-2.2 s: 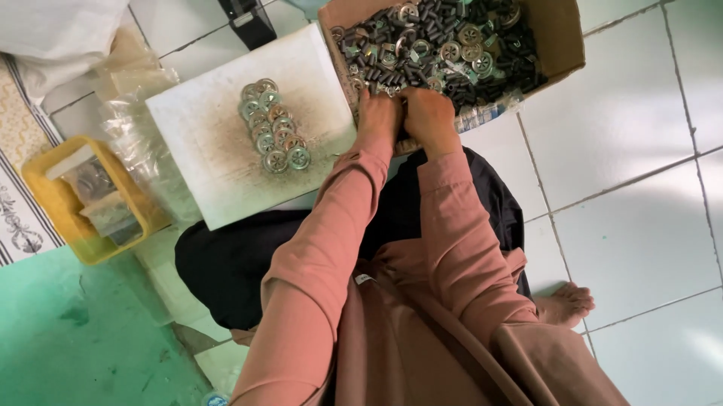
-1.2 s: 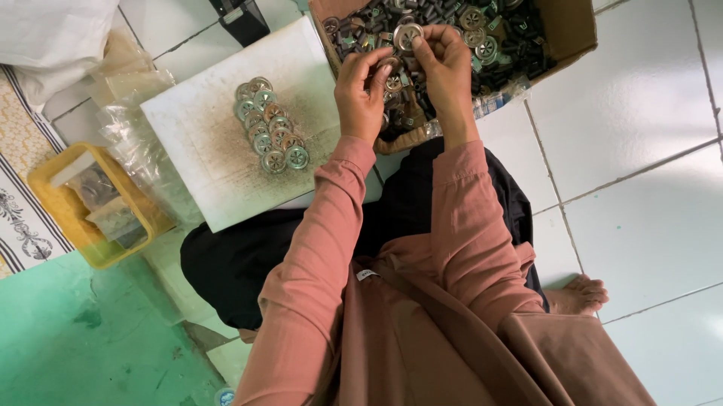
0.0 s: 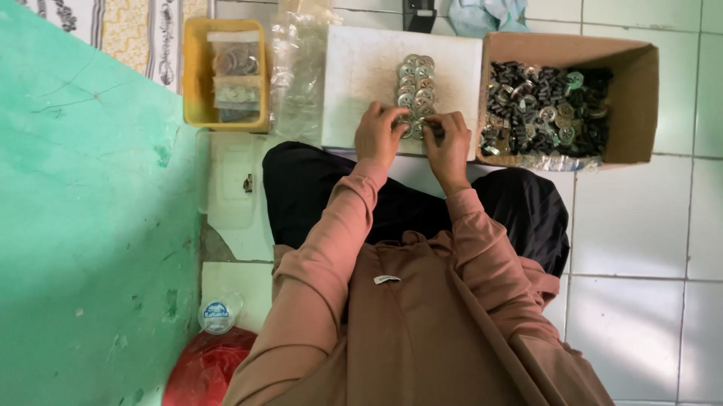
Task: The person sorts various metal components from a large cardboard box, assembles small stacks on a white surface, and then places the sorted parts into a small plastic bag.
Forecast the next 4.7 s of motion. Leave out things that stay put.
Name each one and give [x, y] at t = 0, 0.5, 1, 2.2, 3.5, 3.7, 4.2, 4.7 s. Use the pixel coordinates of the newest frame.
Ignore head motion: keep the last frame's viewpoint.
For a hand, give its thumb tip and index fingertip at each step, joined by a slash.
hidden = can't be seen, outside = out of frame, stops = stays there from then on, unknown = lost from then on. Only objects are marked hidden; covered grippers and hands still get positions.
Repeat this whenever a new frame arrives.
small clear plastic bag: hidden hidden hidden [327, 110] [399, 195] [402, 187] stops
left hand: [408, 125]/[405, 114] [352, 143]/[348, 128] [306, 125]/[295, 104] [313, 125]/[310, 115] [390, 187]/[391, 188] [386, 183]/[384, 177] [388, 188]/[390, 189] [398, 180]/[396, 179]
right hand: [423, 129]/[427, 120] [425, 124]/[428, 120] [321, 71]/[312, 58] [356, 97]/[352, 94] [409, 190]/[413, 189] [416, 183]/[417, 185] [422, 180]/[417, 184] [411, 195]/[415, 201]

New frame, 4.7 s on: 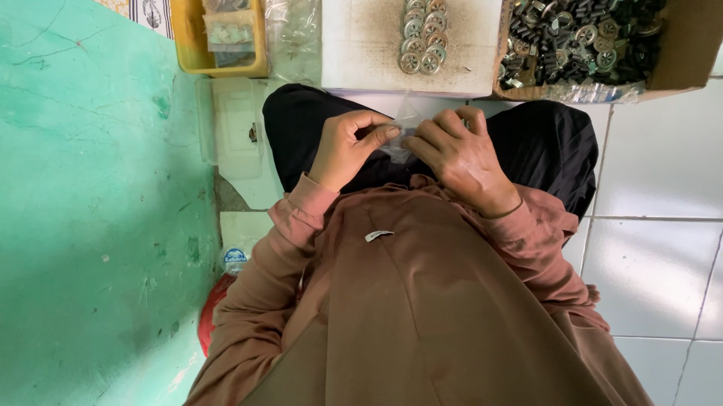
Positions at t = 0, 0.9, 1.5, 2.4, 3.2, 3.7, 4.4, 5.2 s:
small clear plastic bag: [402, 133] [411, 169] [404, 118] [365, 51] [363, 25] [348, 25] [349, 30] [360, 23]
round silver metal disc: [409, 63] [409, 63] [409, 63] [409, 63] [410, 57] outside hidden hidden
round silver metal disc: [430, 63] [430, 63] [435, 61] [373, 87] [368, 60] hidden hidden hidden
left hand: [399, 123]/[398, 122] [415, 154]/[397, 155] [383, 102]/[390, 103] [362, 15]/[364, 19] [353, 2]/[357, 4] [344, 7]/[343, 15] [343, 11]/[344, 17] [356, 11]/[358, 15]
right hand: [412, 140]/[417, 146] [424, 163]/[429, 157] [430, 70]/[443, 47] [429, 19]/[430, 6] [411, 63]/[416, 51] outside outside [433, 59]/[439, 34]

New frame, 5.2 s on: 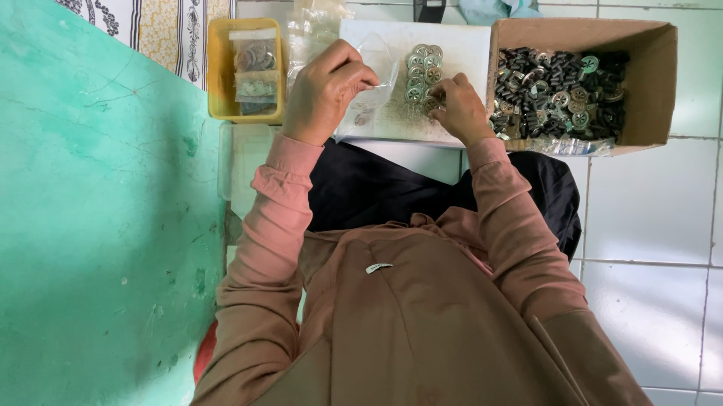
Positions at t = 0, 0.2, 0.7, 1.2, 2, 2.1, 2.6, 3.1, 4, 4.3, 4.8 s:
small clear plastic bag: [372, 86] [370, 86] [366, 98] [365, 88] [366, 86] [366, 87] [367, 86] [367, 87] [359, 89] [360, 87] [356, 100]
round silver metal disc: [433, 105] [431, 97] [375, 68] hidden hidden hidden hidden hidden hidden hidden hidden
round silver metal disc: [433, 76] [433, 76] [434, 76] [434, 76] [442, 93] [440, 93] [433, 104] [425, 58] hidden hidden hidden
round silver metal disc: [415, 95] [415, 95] [415, 95] [415, 95] [415, 95] [415, 95] [415, 95] [415, 95] [417, 95] [417, 94] [358, 63]
left hand: [368, 77]/[370, 80] [366, 78]/[370, 81] [365, 76]/[366, 84] [362, 81]/[362, 84] [361, 82]/[364, 86] [362, 83]/[363, 87] [365, 83]/[367, 86] [363, 85]/[364, 88] [358, 87]/[358, 89] stops
right hand: [429, 115]/[434, 95] [427, 108]/[432, 98] [373, 66]/[378, 54] [426, 99]/[434, 58] [431, 105]/[435, 85] [430, 105]/[435, 84] [426, 119]/[427, 94] [423, 63]/[426, 50] [413, 102]/[418, 68] [412, 102]/[418, 83] [359, 61]/[369, 43]

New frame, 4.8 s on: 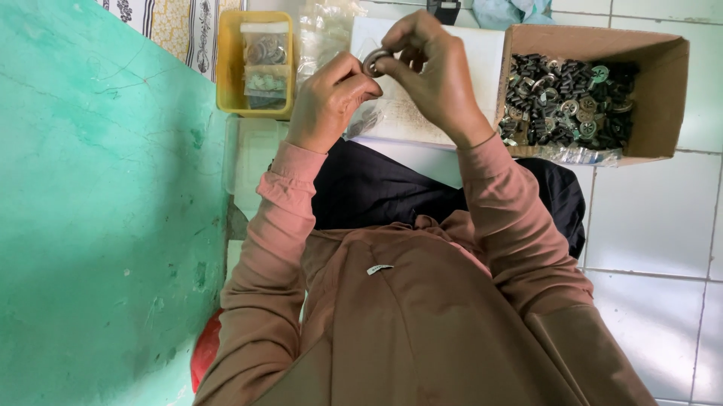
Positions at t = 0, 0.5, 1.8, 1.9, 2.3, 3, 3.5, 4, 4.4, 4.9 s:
small clear plastic bag: [371, 99] [366, 109] [406, 89] [406, 88] [402, 103] [402, 91] [402, 90] [398, 90] [393, 103] [399, 82]
round silver metal disc: hidden hidden [463, 101] [467, 92] [416, 69] hidden hidden hidden hidden hidden
round silver metal disc: hidden hidden [437, 84] [437, 84] [434, 91] [430, 99] [445, 102] [445, 79] [400, 83] hidden
left hand: [371, 82]/[372, 92] [361, 82]/[363, 94] [397, 88]/[404, 97] [395, 89]/[404, 98] [398, 88]/[404, 98] [391, 90]/[396, 98] [397, 93]/[399, 98] [394, 94]/[398, 99] [398, 90]/[398, 97] [395, 89]/[395, 93]
right hand: [377, 60]/[389, 43] [376, 78]/[375, 84] [460, 105]/[460, 96] [460, 94]/[462, 86] [411, 70]/[415, 60] [450, 107]/[427, 93] [445, 111]/[442, 91] [440, 80]/[443, 70] [402, 80]/[404, 75] [450, 82]/[424, 53]

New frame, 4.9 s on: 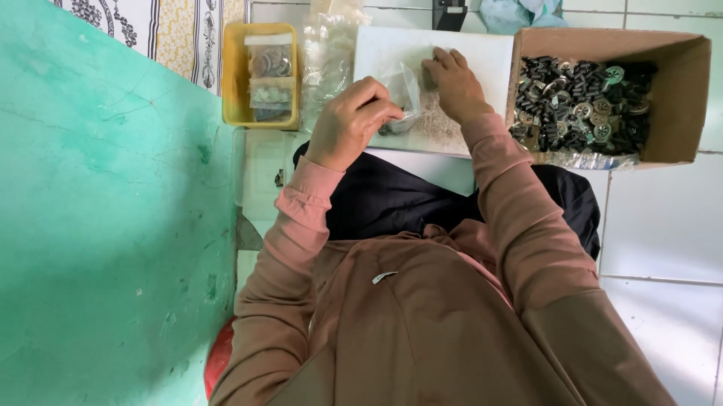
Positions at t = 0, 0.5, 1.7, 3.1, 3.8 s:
small clear plastic bag: [399, 99] [398, 100] [412, 121] [441, 99] [444, 88]
round silver metal disc: [435, 64] [445, 85] hidden hidden hidden
left hand: [395, 106]/[395, 111] [397, 109]/[398, 116] [405, 147]/[370, 79] [406, 145]/[407, 118] [448, 147]/[451, 110]
right hand: [454, 88]/[427, 60] [448, 82]/[447, 78] [411, 106]/[415, 109] [498, 50]/[498, 46] [487, 28]/[494, 7]

